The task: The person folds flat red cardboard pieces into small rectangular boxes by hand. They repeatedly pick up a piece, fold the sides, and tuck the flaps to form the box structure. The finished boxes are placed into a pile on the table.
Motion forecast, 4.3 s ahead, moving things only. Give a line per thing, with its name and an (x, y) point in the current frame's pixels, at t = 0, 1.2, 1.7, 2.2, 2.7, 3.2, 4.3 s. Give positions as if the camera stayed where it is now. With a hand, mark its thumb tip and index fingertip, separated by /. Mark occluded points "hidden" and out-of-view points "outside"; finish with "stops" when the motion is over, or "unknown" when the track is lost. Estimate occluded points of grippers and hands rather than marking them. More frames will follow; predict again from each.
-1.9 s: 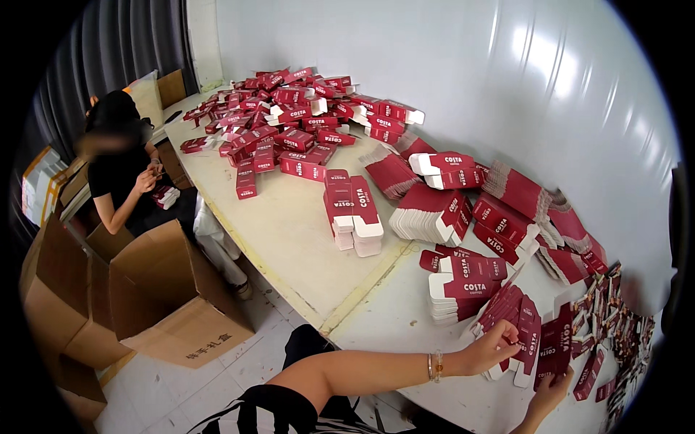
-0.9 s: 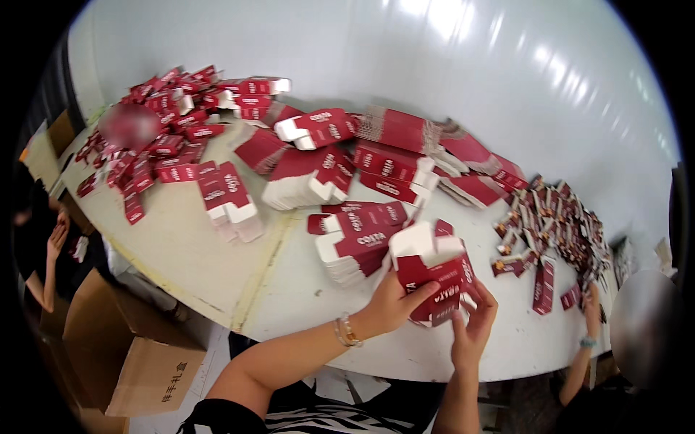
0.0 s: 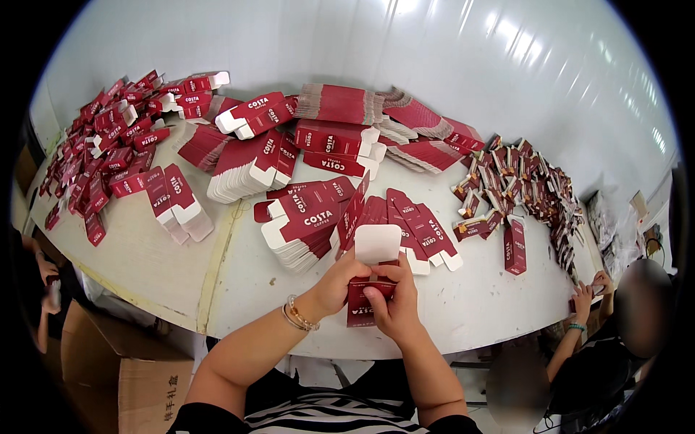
red Costa carton: (371, 291) (402, 298) (401, 303) (397, 303) (408, 315) (540, 262) (540, 262)
red Costa carton: (428, 233) (428, 233) (428, 233) (428, 233) (428, 233) (428, 233) (379, 275)
left hand: (367, 260)/(389, 246) (399, 329)/(410, 279) (404, 335)/(410, 266) (405, 333)/(406, 264) (400, 313)/(399, 248) (374, 260)/(372, 235) (387, 287)/(378, 249)
right hand: (361, 290)/(374, 265) (457, 270)/(411, 240) (427, 298)/(415, 256) (427, 292)/(409, 254) (405, 313)/(421, 257) (451, 269)/(471, 244) (425, 295)/(412, 271)

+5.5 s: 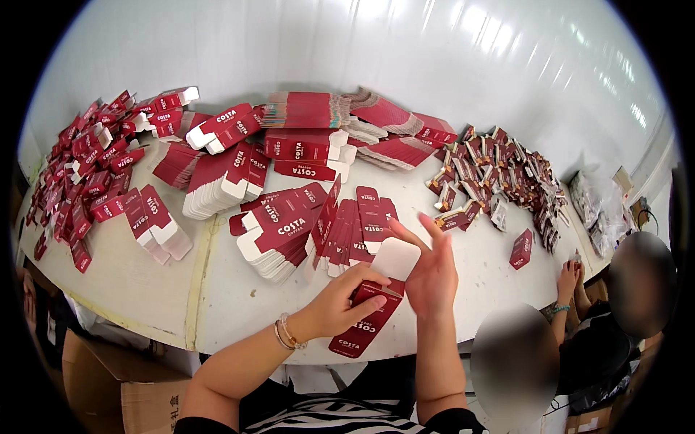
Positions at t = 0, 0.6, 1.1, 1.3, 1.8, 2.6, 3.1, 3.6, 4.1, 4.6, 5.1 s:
red Costa carton: (367, 309) (365, 319) (355, 324) (351, 326) (501, 249) (501, 249) (501, 249) hidden hidden hidden hidden
red Costa carton: (378, 219) (378, 219) (378, 219) (378, 219) (378, 219) (370, 237) (331, 263) (352, 267) (335, 268) (369, 284) (373, 293)
left hand: (381, 301)/(384, 284) (381, 306)/(374, 271) (386, 314)/(372, 268) (381, 306)/(366, 262) (340, 254)/(341, 238) (345, 257)/(358, 242) (340, 281)/(338, 220) (360, 292)/(370, 261) (353, 293)/(361, 256) (362, 308)/(347, 246) (371, 300)/(373, 278)
right hand: (442, 246)/(410, 229) (382, 288)/(365, 256) (377, 305)/(362, 263) (365, 334)/(366, 263) (430, 262)/(452, 231) (430, 268)/(427, 270) (384, 303)/(381, 299) (373, 298)/(372, 281) (372, 317)/(360, 290) (368, 311)/(392, 266) (369, 295)/(379, 286)

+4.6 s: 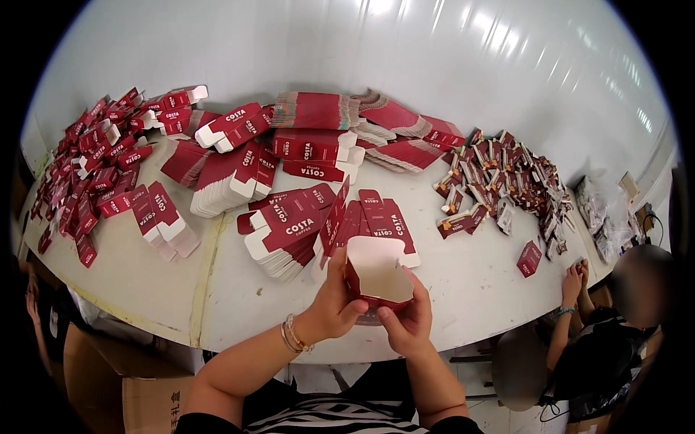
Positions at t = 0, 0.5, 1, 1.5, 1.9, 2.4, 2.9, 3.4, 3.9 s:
red Costa carton: (377, 282) (379, 292) (381, 305) (378, 314) (371, 318) (364, 314) (513, 246) stops
red Costa carton: (389, 224) (389, 224) (389, 224) (389, 224) (389, 224) (389, 224) (389, 224) (394, 228) (347, 266)
left hand: (369, 306)/(355, 245) (378, 299)/(380, 277) (384, 301)/(392, 287) (384, 305)/(382, 282) (385, 305)/(377, 278) (378, 288)/(366, 256) (344, 252)/(350, 241) (356, 266)/(355, 237) (350, 289)/(358, 220)
right hand: (374, 310)/(399, 266) (375, 295)/(386, 285) (432, 241)/(393, 237) (395, 295)/(374, 264) (396, 297)/(371, 265) (367, 327)/(372, 267) (423, 262)/(445, 236) (417, 267)/(424, 252) (385, 312)/(379, 280)

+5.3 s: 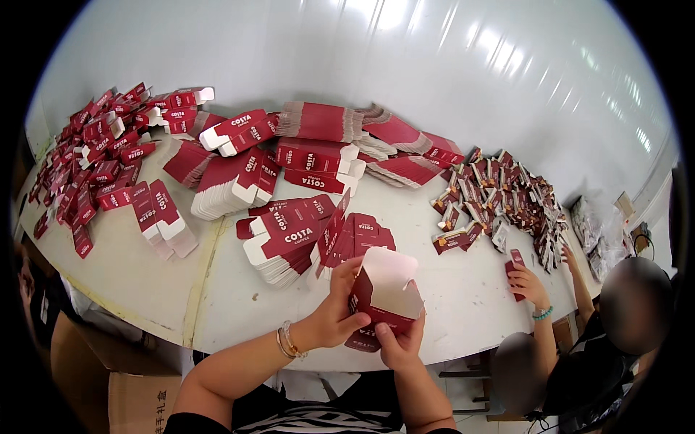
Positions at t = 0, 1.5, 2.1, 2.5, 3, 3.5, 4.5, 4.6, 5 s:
red Costa carton: (383, 301) (367, 324) (365, 336) (495, 265) (531, 279) stops
red Costa carton: (371, 234) (371, 234) (371, 234) (371, 234) (378, 254) (378, 248) (355, 268) (359, 270) (384, 288)
left hand: (374, 319)/(365, 260) (379, 325)/(369, 292) (384, 314)/(372, 276) (339, 259)/(339, 241) (344, 264)/(344, 249) (354, 271)/(343, 258) (364, 287)/(371, 258) (366, 289)/(369, 258) (383, 317)/(374, 260)
right hand: (376, 327)/(409, 283) (391, 311)/(374, 286) (373, 337)/(369, 295) (485, 279)/(519, 267) (390, 286)/(399, 255) (402, 282)/(403, 271) (370, 314)/(374, 287) (374, 317)/(379, 288) (371, 320)/(407, 275)

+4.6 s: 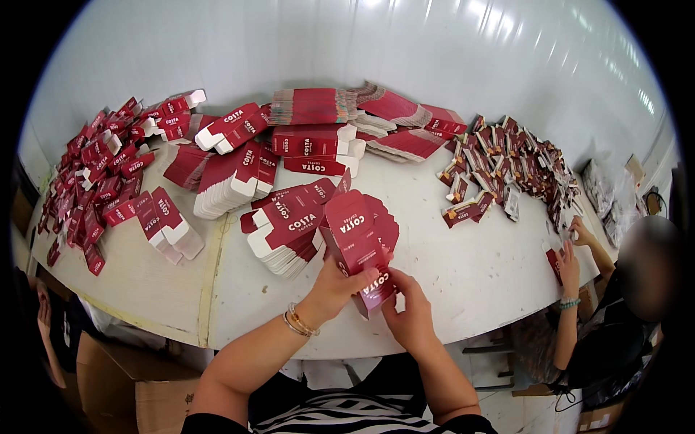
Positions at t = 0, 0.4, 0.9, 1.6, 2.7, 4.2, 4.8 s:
red Costa carton: (358, 252) (382, 268) (394, 287) (394, 307) (495, 247) (527, 247) (527, 247)
red Costa carton: hidden (367, 235) (367, 235) (367, 235) (367, 235) (374, 301) (382, 283)
left hand: (373, 271)/(374, 238) (394, 299)/(377, 239) (394, 318)/(395, 262) (396, 320)/(410, 288) (339, 241)/(342, 226) (351, 292)/(397, 285) (368, 260)/(393, 266)
right hand: (386, 299)/(388, 269) (381, 303)/(413, 253) (399, 297)/(412, 270) (432, 258)/(397, 253) (486, 257)/(518, 235) (388, 310)/(406, 249) (380, 304)/(388, 283)

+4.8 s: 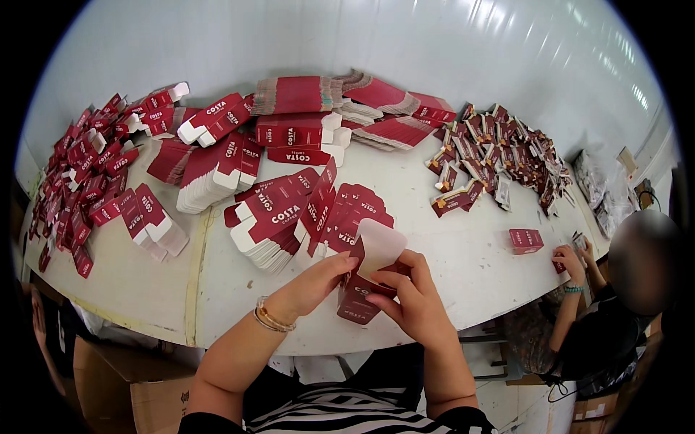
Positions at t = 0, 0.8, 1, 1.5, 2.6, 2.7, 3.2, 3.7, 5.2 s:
red Costa carton: (367, 277) (361, 284) (361, 291) (356, 305) (351, 313) (348, 312) (505, 240) (531, 236) (531, 236)
red Costa carton: (359, 215) (359, 215) (359, 215) (359, 215) (359, 215) (359, 215) (359, 215) (360, 239) (365, 265)
left hand: (353, 252)/(380, 258) (383, 308)/(372, 246) (383, 316)/(377, 255) (381, 333)/(390, 272) (386, 330)/(388, 265) (386, 329)/(388, 266) (327, 234)/(324, 216) (344, 246)/(330, 211) (372, 294)/(370, 256)
right hand: (367, 298)/(375, 276) (449, 256)/(430, 228) (450, 238)/(417, 226) (398, 288)/(387, 234) (390, 301)/(379, 250) (380, 316)/(377, 250) (457, 251)/(485, 219) (375, 268)/(378, 252) (373, 279)/(387, 261)

